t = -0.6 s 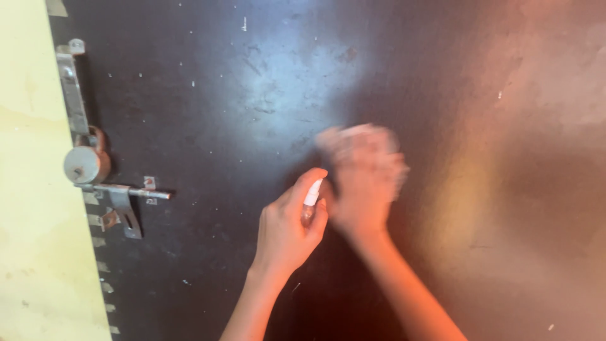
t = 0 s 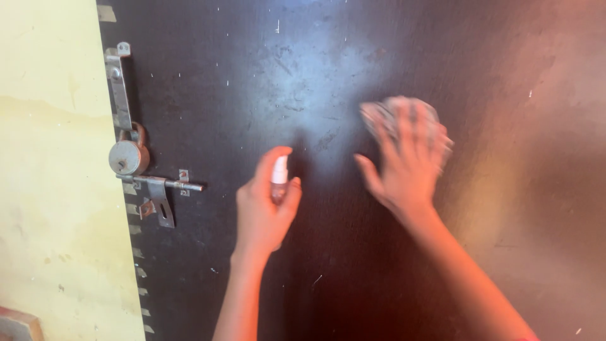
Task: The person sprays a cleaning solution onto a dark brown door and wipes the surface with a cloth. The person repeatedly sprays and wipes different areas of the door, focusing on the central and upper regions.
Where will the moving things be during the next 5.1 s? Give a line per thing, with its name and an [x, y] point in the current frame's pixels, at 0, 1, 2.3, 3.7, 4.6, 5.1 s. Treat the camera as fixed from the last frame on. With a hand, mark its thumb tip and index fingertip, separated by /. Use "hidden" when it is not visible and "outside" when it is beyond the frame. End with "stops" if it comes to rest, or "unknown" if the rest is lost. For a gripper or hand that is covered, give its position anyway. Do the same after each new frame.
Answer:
small clear spray bottle with white cap: [279, 180] [373, 217] [343, 206] [268, 184] [312, 190] [334, 198]
grey cleaning cloth: [406, 125] [398, 255] [558, 193] [454, 163] [354, 138] [416, 197]
left hand: [294, 179]/[286, 151] [382, 219]/[387, 191] [354, 205]/[356, 180] [285, 179]/[274, 153] [328, 185]/[321, 155] [350, 194]/[345, 163]
right hand: [360, 158]/[380, 114] [355, 280]/[366, 246] [493, 203]/[549, 176] [405, 195]/[428, 154] [329, 179]/[333, 137] [387, 234]/[397, 195]

